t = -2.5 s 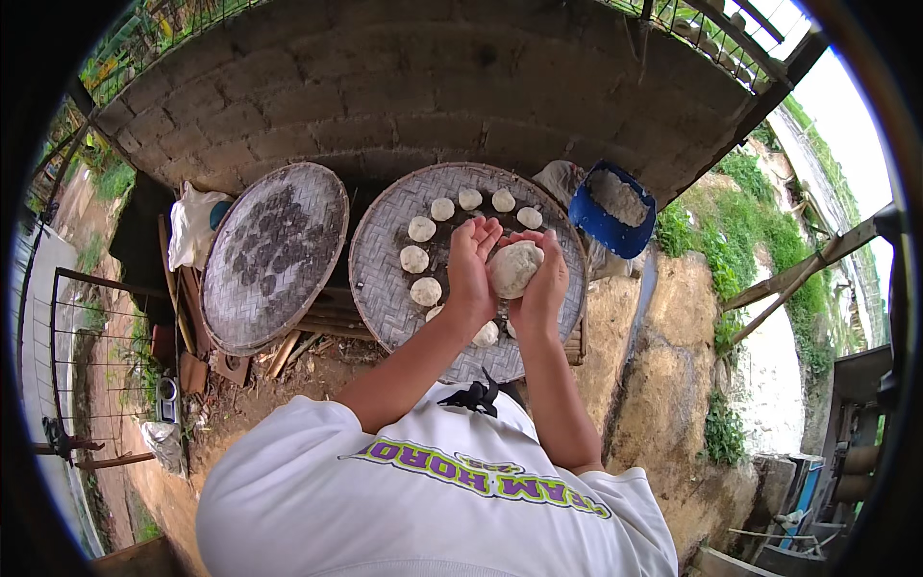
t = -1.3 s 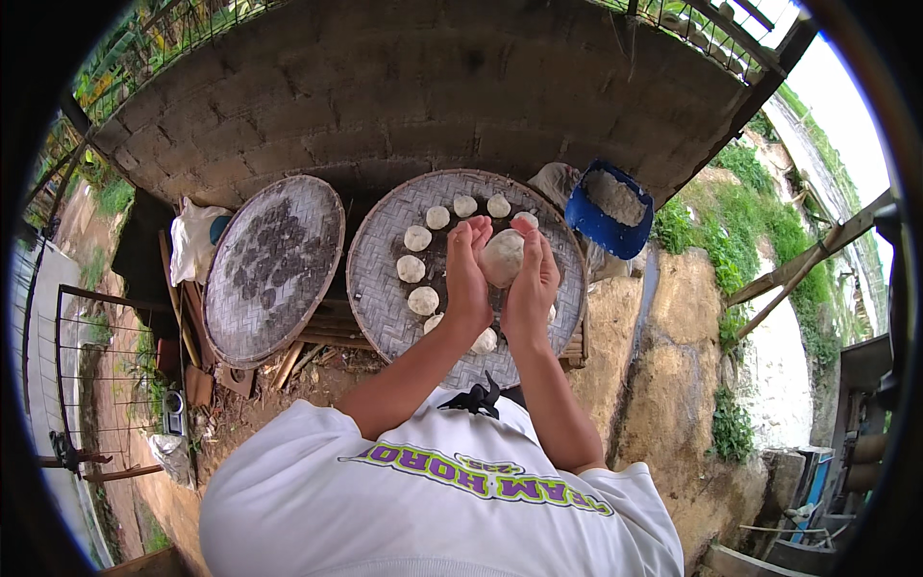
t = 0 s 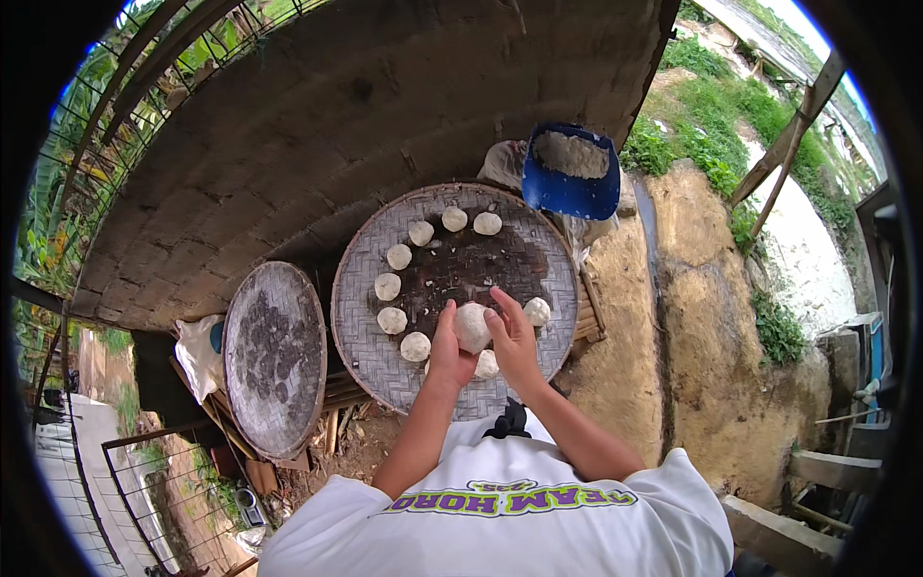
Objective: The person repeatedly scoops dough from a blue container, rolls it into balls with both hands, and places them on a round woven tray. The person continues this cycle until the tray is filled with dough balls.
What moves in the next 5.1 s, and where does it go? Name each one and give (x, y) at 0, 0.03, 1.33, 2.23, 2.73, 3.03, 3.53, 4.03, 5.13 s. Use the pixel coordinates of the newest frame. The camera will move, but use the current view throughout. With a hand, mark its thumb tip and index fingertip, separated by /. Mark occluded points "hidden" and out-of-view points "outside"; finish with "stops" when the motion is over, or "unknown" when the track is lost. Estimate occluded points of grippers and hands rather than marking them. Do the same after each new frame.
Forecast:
white dough ball: (472, 326) (477, 325) (506, 244) stops
white dough ball: hidden hidden hidden hidden (560, 175) (561, 176) (553, 194) (563, 206) (553, 183)
left hand: (444, 301)/(466, 301) (452, 304)/(474, 304) (563, 229)/(558, 211) (559, 231)/(566, 220) (559, 229)/(566, 219) (561, 230)/(566, 219) (559, 232)/(567, 219) (562, 233)/(566, 224) (561, 227)/(566, 216)
right hand: (492, 307)/(491, 289) (492, 313)/(499, 291) (552, 162)/(556, 138) (541, 172)/(547, 160) (557, 182)/(565, 166) (552, 179)/(569, 165) (549, 197)/(548, 185) (555, 205)/(557, 199) (552, 189)/(552, 176)

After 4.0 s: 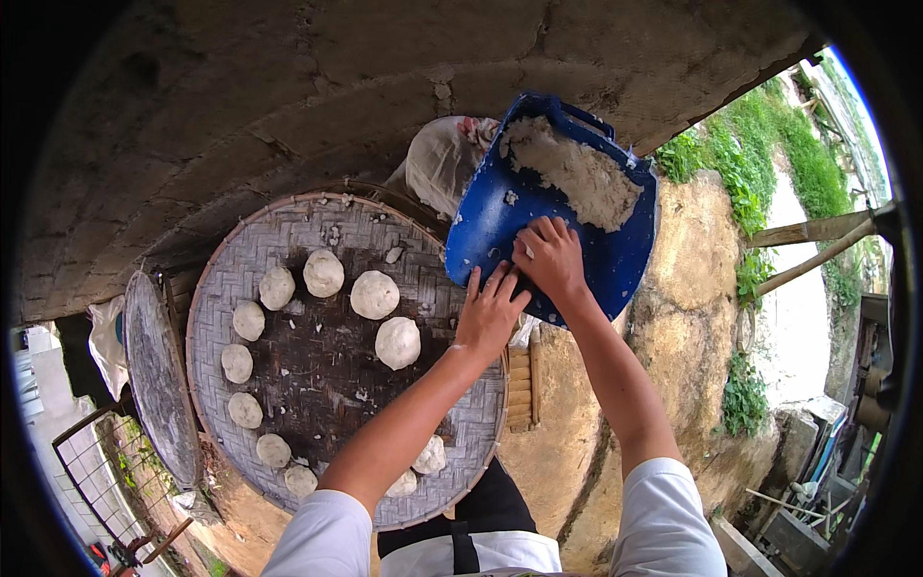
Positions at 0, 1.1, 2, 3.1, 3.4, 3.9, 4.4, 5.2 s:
white dough ball: (529, 251) (524, 208) (327, 510) outside outside (298, 574) outside (294, 556)
left hand: (511, 306)/(524, 291) (511, 303)/(526, 282) (253, 492)/(294, 469) (219, 558)/(254, 542) (224, 545)/(289, 568) (212, 543)/(241, 524) (221, 564)/(253, 551) (219, 530)/(274, 529)
right hand: (516, 247)/(523, 235) (520, 219)/(525, 196) (335, 530)/(330, 487) outside outside outside/(255, 571) outside outside/(272, 550)

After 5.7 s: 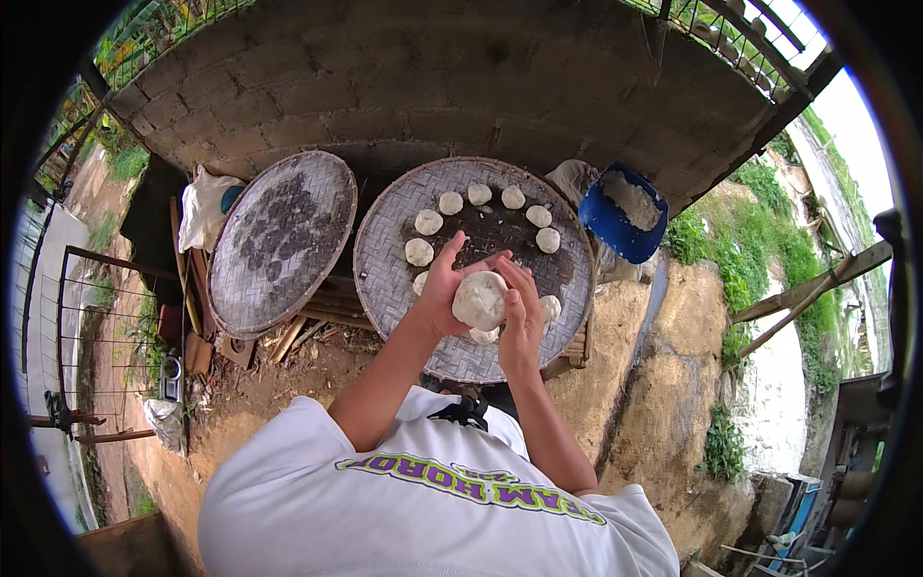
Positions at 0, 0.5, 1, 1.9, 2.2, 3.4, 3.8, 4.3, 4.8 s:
white dough ball: (482, 300) (498, 282) (505, 273) (549, 286) (544, 278) stops
left hand: (461, 235)/(513, 254) (460, 233)/(491, 236) (475, 233)/(507, 237) (531, 273)/(533, 283) (530, 271)/(518, 269) (477, 311)/(472, 312) (478, 308)/(474, 309) (480, 291)/(476, 293) (485, 286)/(482, 288)
right hand: (509, 280)/(497, 259) (521, 257)/(500, 246) (542, 268)/(521, 251) (539, 285)/(551, 282) (543, 283)/(554, 281) (598, 195)/(605, 186) (586, 199)/(597, 186) (607, 198)/(611, 193) (605, 209)/(608, 204)

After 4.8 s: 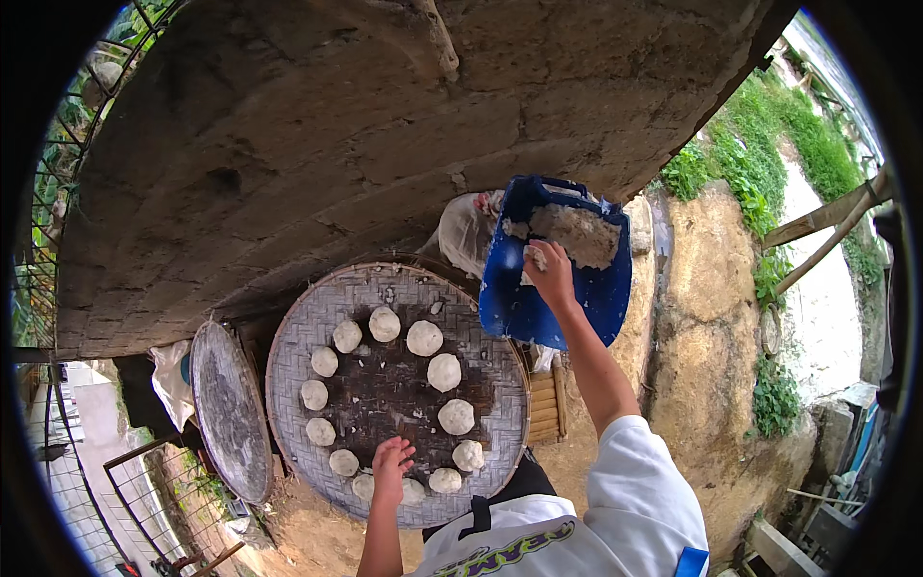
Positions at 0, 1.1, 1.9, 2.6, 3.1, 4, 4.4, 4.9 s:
white dough ball: (537, 258) (523, 271) (541, 257) (464, 408) (382, 513) (358, 563) (354, 562) outside
left hand: (396, 444)/(398, 439) (479, 339)/(474, 328) (412, 412)/(419, 405) (436, 366)/(469, 361) (343, 469)/(382, 441) (315, 523)/(342, 505) (316, 512)/(348, 504) (315, 519)/(352, 518)
right hand: (527, 260)/(531, 248) (514, 286)/(516, 259) (541, 238)/(536, 232) (480, 376)/(464, 371) (391, 493)/(386, 463) (362, 551)/(357, 522) (348, 548)/(342, 524) outside/(329, 558)

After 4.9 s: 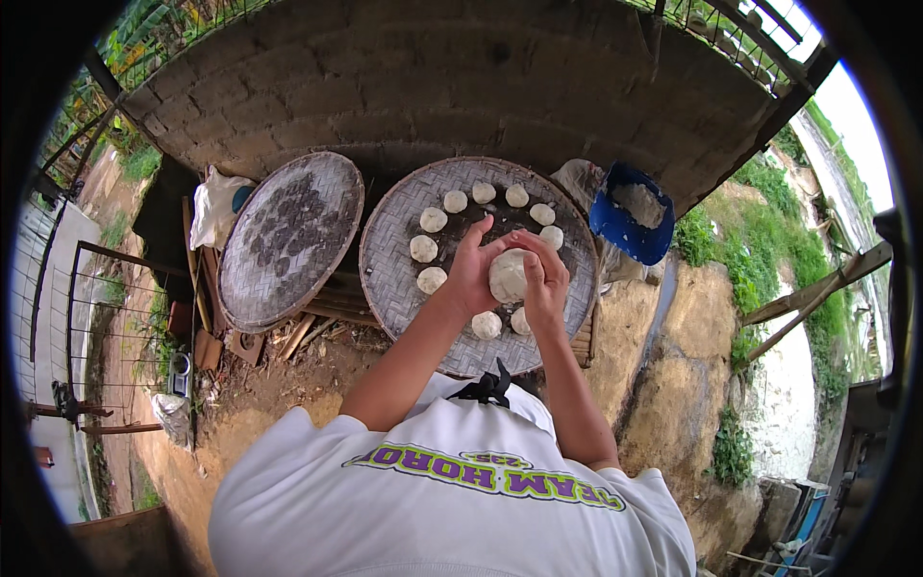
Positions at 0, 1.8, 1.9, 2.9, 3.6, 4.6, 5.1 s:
white dough ball: (509, 276) (462, 288) (464, 286) (495, 280) (494, 243) stops
left hand: (495, 222)/(525, 237) (460, 247)/(490, 262) (461, 244)/(490, 260) (432, 284)/(436, 288) (395, 334)/(396, 335) (583, 218)/(583, 204) (585, 218)/(582, 206)
right hand: (530, 251)/(519, 235) (486, 257)/(476, 254) (490, 256)/(479, 254) (487, 272)/(502, 276) (502, 288)/(506, 282) (605, 200)/(618, 194) (595, 202)/(597, 192)

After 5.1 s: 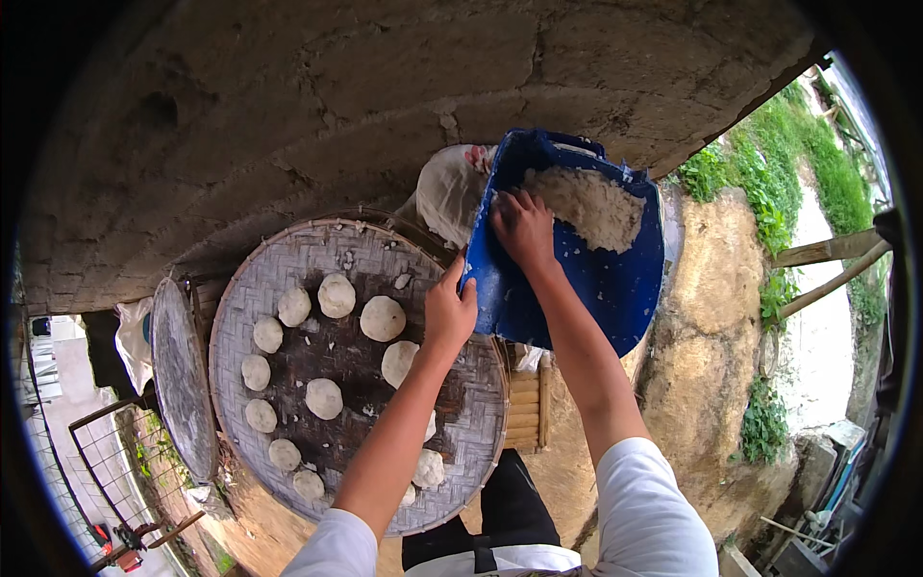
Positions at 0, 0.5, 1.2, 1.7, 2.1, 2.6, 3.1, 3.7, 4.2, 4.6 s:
white dough ball: (506, 206) (506, 228) (488, 448) (343, 568) outside outside outside (298, 575) outside (314, 576)
left hand: (474, 280)/(465, 252) (472, 284)/(467, 251) (443, 381)/(501, 356) (314, 517)/(367, 526) (277, 546)/(314, 564) (266, 549)/(310, 564) (263, 540)/(301, 553) (252, 537)/(285, 546) (271, 538)/(307, 545) (266, 532)/(304, 534)
right hand: (501, 218)/(503, 195) (502, 237)/(510, 220) (495, 439)/(494, 398) outside/(336, 561) outside outside outside/(285, 574) outside/(290, 562) stops

